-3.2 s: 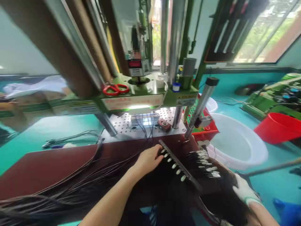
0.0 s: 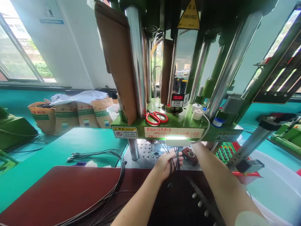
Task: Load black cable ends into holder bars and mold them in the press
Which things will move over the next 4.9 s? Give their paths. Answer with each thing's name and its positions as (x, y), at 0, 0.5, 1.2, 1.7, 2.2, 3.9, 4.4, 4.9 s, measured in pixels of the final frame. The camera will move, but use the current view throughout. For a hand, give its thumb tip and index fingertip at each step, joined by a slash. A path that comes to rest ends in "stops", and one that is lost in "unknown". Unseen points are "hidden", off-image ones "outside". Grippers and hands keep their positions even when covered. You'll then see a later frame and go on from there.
slotted metal holder bar: (203, 197) (203, 197) (203, 197) (203, 197) (215, 213) hidden hidden hidden
slotted metal holder bar: hidden (171, 147) (180, 159) (186, 169) stops
bunch of black cables: (174, 162) (182, 177) (64, 187) (91, 158) hidden hidden hidden hidden
bunch of black cables: (187, 209) (187, 209) (187, 209) (187, 209) outside (172, 164) (172, 171) (172, 171)
left hand: (177, 153)/(178, 151) (183, 161)/(188, 164) (61, 154)/(57, 163) (79, 147)/(76, 149) (107, 155)/(109, 156) (177, 153)/(176, 156) unknown

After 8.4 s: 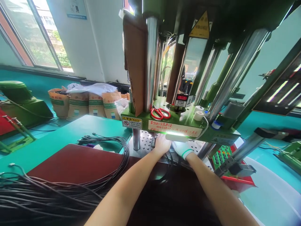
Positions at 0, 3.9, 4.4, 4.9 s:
left hand: (171, 139)/(170, 138) outside/(98, 220) outside/(98, 214) outside

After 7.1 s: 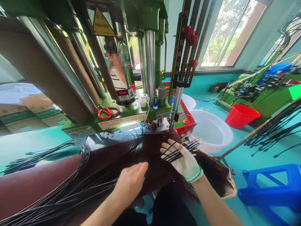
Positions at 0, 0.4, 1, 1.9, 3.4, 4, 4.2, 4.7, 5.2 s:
slotted metal holder bar: (155, 133) (155, 133) (155, 133) (154, 139) (158, 148) (158, 149) (157, 149) stops
bunch of black cables: (168, 157) (162, 182) (155, 191) (137, 188) (157, 178) (156, 176) (155, 177) (154, 179) (153, 179)
left hand: (139, 175)/(146, 172) (162, 222)/(167, 193) (160, 171)/(164, 180) (139, 164)/(142, 169) (159, 160)/(160, 166) (162, 160)/(158, 167) (159, 159)/(157, 165) (158, 159)/(155, 165) (148, 155)/(148, 159)
right hand: (180, 144)/(171, 141) (155, 181)/(143, 186) (148, 167)/(139, 160) (161, 144)/(160, 143) (166, 159)/(163, 153) stops

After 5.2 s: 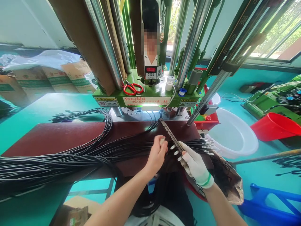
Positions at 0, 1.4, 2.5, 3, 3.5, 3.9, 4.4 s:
slotted metal holder bar: (174, 139) (174, 142) (171, 144) (170, 144) (165, 135) (162, 131) (162, 132)
bunch of black cables: (167, 164) (166, 166) (164, 167) (162, 167) (166, 156) (166, 149) (166, 148)
left hand: (166, 141)/(165, 145) (165, 138)/(162, 148) (160, 137)/(157, 145) (160, 137)/(157, 144) (147, 141)/(147, 141) (140, 130)/(141, 129) (142, 121)/(142, 123)
right hand: (184, 151)/(179, 142) (184, 152)/(179, 144) (183, 153)/(178, 145) (181, 154)/(176, 145) (181, 137)/(177, 135) (174, 129)/(169, 127) (175, 124)/(171, 124)

